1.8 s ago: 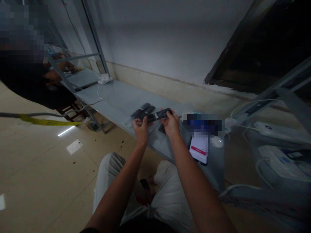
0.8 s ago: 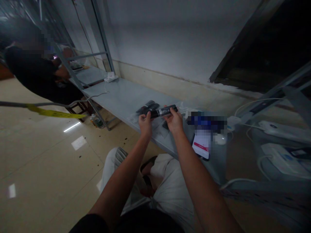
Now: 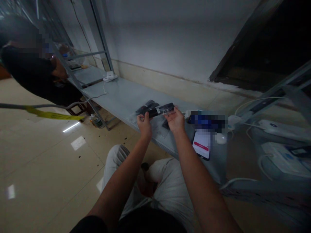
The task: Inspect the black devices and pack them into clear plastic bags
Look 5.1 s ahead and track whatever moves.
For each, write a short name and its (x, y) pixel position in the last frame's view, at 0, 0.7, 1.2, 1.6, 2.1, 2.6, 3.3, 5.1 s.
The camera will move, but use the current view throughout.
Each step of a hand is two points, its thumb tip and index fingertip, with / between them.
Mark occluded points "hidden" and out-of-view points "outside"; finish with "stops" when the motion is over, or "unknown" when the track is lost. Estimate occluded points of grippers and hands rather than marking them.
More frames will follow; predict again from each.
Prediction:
black remote control: (158, 111) (160, 110) (164, 109) (170, 107) (172, 106) (162, 111) (165, 109) (165, 107)
clear plastic bag: (168, 109) (168, 108) (168, 108) (169, 107) (169, 107) (161, 112) (163, 110) (163, 109)
black remote control: (166, 124) (166, 124) (166, 124) (166, 124) (166, 124) (166, 124) (166, 124) (172, 118)
clear plastic bag: (162, 131) (162, 131) (162, 131) (162, 131) (162, 131) (162, 131) (162, 131) (173, 115)
left hand: (147, 112)/(144, 117) (148, 113)/(144, 117) (150, 111)/(148, 116) (155, 112)/(153, 114) (156, 112)/(158, 111) (151, 115)/(154, 114) (155, 120)/(156, 118) (170, 130)/(171, 123)
right hand: (174, 108)/(175, 107) (165, 111)/(169, 108) (164, 111)/(168, 108) (162, 111)/(165, 108) (156, 114)/(157, 112) (152, 116)/(152, 116) unknown

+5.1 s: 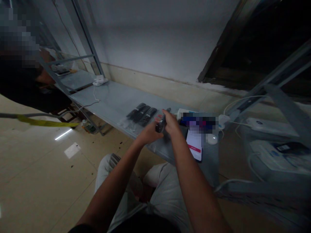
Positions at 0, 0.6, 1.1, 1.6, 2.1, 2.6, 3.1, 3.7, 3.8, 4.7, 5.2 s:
black remote control: (162, 121) (166, 111) (164, 112) (163, 111) (160, 115) (143, 125) (149, 119) (159, 122) (159, 121) (157, 118) (156, 119)
clear plastic bag: (163, 119) (168, 109) (166, 107) (166, 105) (169, 100) (168, 107) (167, 118) (172, 118) (174, 117) stops
left hand: (162, 134)/(162, 126) (160, 127)/(158, 126) (162, 127)/(158, 126) (162, 127)/(158, 125) (160, 126)/(156, 122) (143, 133)/(140, 125) (148, 128)/(145, 118) (159, 131)/(156, 121) (156, 127)/(152, 119) (145, 118)/(144, 118) (143, 120)/(144, 119)
right hand: (162, 110)/(162, 112) (175, 90)/(170, 93) (179, 89)/(170, 89) (174, 88)/(169, 85) (166, 89)/(166, 88) (182, 93)/(172, 96) (178, 108)/(169, 107) (169, 115)/(166, 113) (171, 113)/(168, 112) (168, 112)/(168, 109) (167, 113)/(167, 110)

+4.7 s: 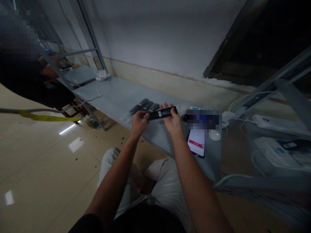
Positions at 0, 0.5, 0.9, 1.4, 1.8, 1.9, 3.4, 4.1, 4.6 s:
left hand: (148, 114)/(147, 114) (146, 115)/(147, 114) (149, 114)/(147, 114) (148, 115)/(147, 114) (148, 115)/(147, 114) (150, 116)/(147, 114) (148, 113)/(149, 116) (153, 121)/(151, 113) (148, 116)/(149, 116)

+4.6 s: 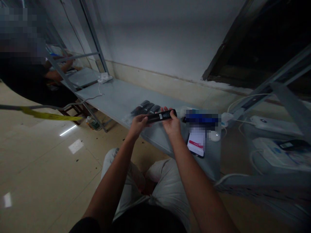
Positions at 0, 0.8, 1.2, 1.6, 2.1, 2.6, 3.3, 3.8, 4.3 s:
black remote control: (160, 116) (129, 116) (137, 114) (144, 116) (146, 117) (153, 115) (162, 112) (168, 110) (168, 110)
clear plastic bag: (179, 113) (164, 112) (172, 106) (176, 102) (180, 103) (180, 103) (173, 107) (168, 110) (166, 111)
left hand: (149, 117)/(150, 117) (116, 115)/(118, 113) (124, 115)/(125, 113) (131, 117)/(133, 116) (133, 117)/(135, 117) (139, 117)/(141, 117) (147, 114)/(148, 118) (152, 117)/(153, 117) unknown
right hand: (171, 111)/(171, 110) (177, 109)/(174, 106) (186, 99)/(181, 97) (186, 98)/(182, 95) (181, 99)/(183, 95) (170, 102)/(176, 94) (162, 107)/(165, 104) (159, 110)/(160, 109) (161, 108)/(159, 109)

